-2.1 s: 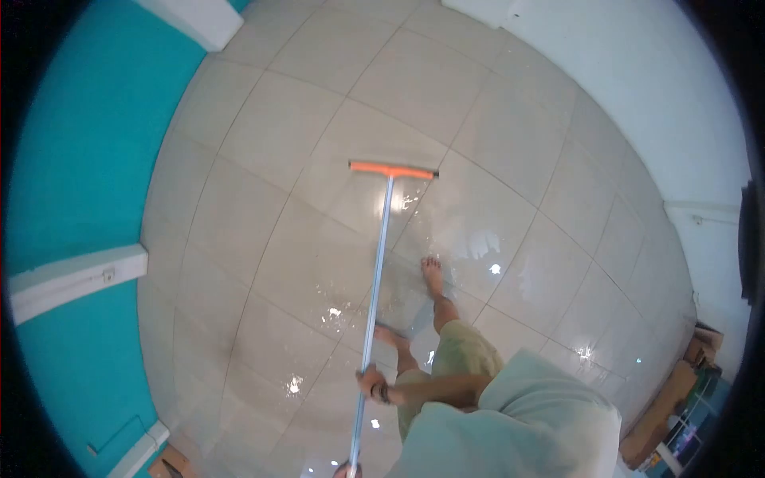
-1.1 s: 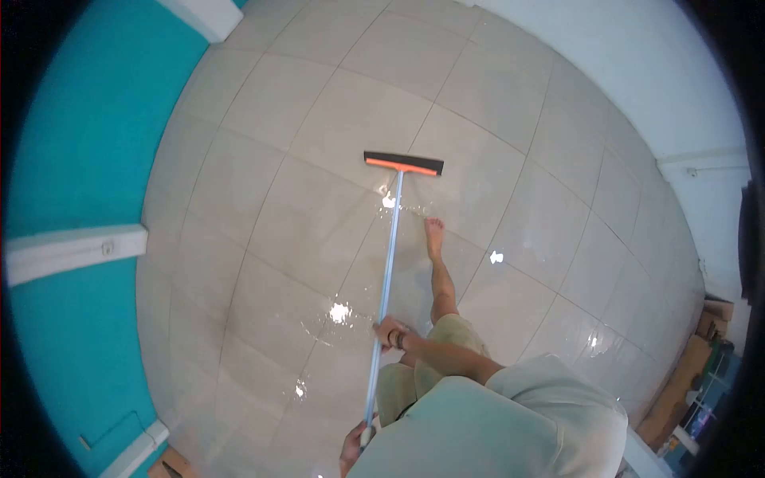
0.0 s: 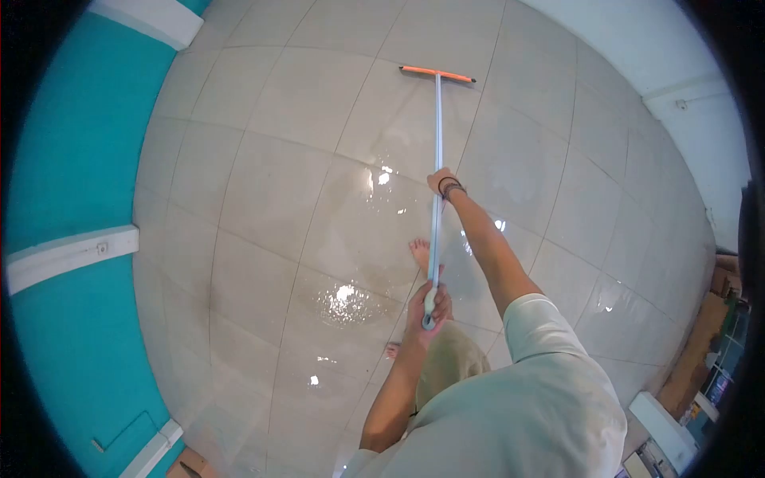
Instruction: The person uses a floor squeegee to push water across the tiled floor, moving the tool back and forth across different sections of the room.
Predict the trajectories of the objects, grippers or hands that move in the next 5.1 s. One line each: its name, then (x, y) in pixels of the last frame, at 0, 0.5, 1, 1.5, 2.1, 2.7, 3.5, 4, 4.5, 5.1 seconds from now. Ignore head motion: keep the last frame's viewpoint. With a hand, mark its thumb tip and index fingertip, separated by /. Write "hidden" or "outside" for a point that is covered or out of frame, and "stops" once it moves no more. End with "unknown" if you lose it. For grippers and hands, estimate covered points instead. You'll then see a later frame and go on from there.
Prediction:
floor squeegee with orange head and light blue handle: (439, 155) (363, 368) (376, 370) (503, 175) (426, 350) (467, 331) (524, 297) (432, 427) (436, 435) (580, 306)
left hand: (430, 278)/(444, 267) outside/(361, 472) outside (491, 247)/(504, 241) (403, 451)/(413, 443) unknown
right hand: (435, 171)/(442, 174) (354, 400)/(367, 394) (361, 436)/(372, 429) (491, 180)/(495, 184) (407, 386)/(412, 385) unknown

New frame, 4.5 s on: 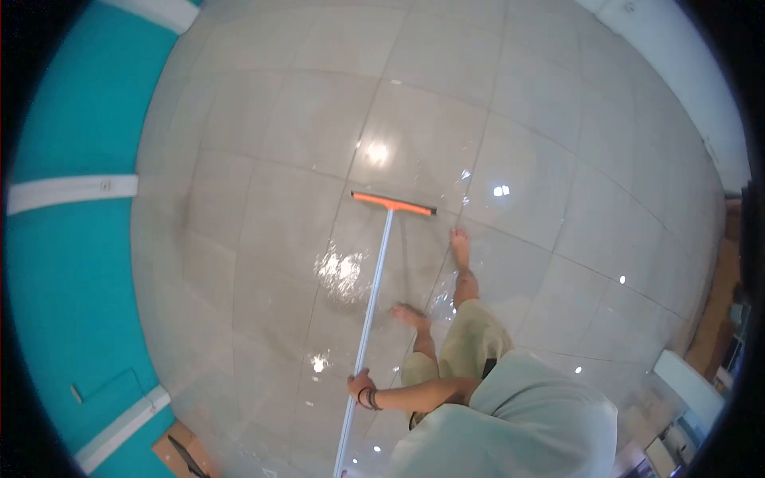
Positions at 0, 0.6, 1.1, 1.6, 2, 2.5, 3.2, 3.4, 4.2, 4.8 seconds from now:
floor squeegee with orange head and light blue handle: (371, 311) (509, 101) (434, 284) (404, 372) (521, 198) (521, 254) (439, 408) (486, 352) (535, 339) (574, 323)
left hand: (337, 477)/(350, 472) (510, 188)/(522, 184) (408, 427)/(419, 418) outside (495, 324)/(504, 325) (495, 366)/(504, 356) outside (459, 468)/(465, 459) (507, 434)/(515, 427) unknown
right hand: (350, 374)/(363, 372) (492, 118)/(497, 124) (419, 320)/(430, 316) (392, 419)/(404, 412) (505, 222)/(510, 225) (503, 270)/(506, 269) (429, 455)/(435, 451) (469, 396)/(474, 391) (513, 353)/(517, 348) unknown

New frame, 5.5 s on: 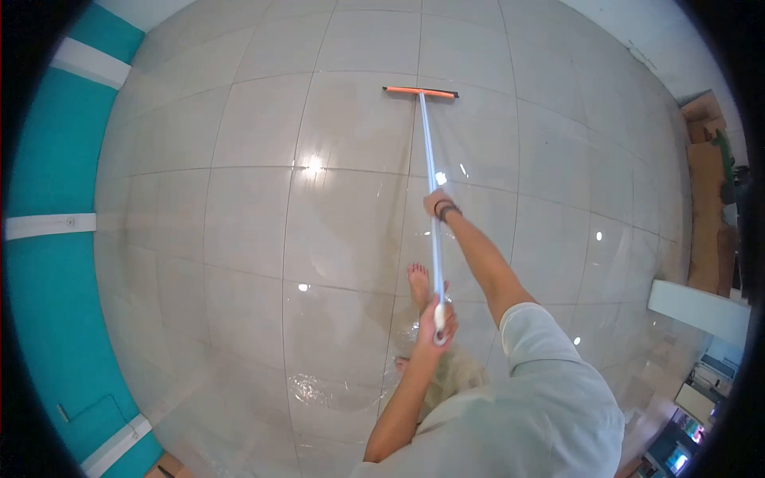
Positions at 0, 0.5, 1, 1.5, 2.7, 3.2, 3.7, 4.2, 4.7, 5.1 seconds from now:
floor squeegee with orange head and light blue handle: (432, 173) (384, 397) (408, 380) (523, 153) (458, 430) (564, 200) (549, 278) (493, 441) (529, 388) (581, 226)
left hand: (435, 296)/(446, 287) outside outside (527, 243)/(540, 247) outside (558, 297)/(564, 301) (544, 373)/(552, 365) outside outside/(515, 477) (584, 356)/(576, 347)
right hand: (427, 192)/(430, 197) (376, 436)/(389, 429) (401, 426)/(411, 421) (504, 160)/(506, 167) (455, 472)/(460, 469) (547, 212)/(548, 214) (528, 302)/(532, 299) (483, 471)/(485, 467) (516, 431)/(517, 427) (574, 252)/(570, 258)

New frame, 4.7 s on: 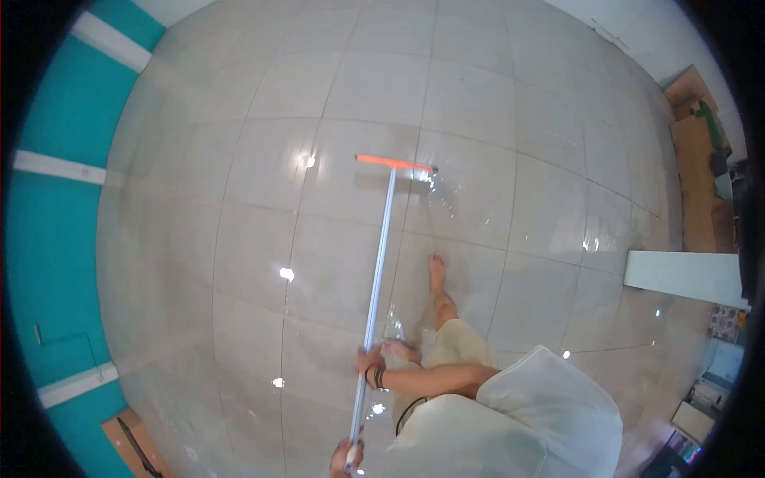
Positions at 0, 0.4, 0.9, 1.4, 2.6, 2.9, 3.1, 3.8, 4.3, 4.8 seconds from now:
floor squeegee with orange head and light blue handle: (377, 284) (443, 115) (468, 122) (453, 308) (504, 110) (501, 93) (504, 143) (468, 385) (534, 272) (541, 77)
left hand: (350, 435)/(363, 428) (424, 224)/(424, 224) (337, 391)/(334, 389) (274, 269)/(277, 271) (291, 310)/(294, 314) (316, 329)/(316, 333) (324, 324)/(325, 329) (331, 269)/(331, 272) (367, 285)/(367, 289) (406, 261)/(402, 267)
right hand: (362, 346)/(370, 348) (436, 139)/(438, 150) (476, 146)/(478, 160) (452, 389)/(453, 400) (507, 137)/(508, 152) (510, 112)/(513, 128) (518, 182)/(520, 198) (465, 468)/(466, 477) (522, 349)/(516, 359) (544, 90)/(544, 96)

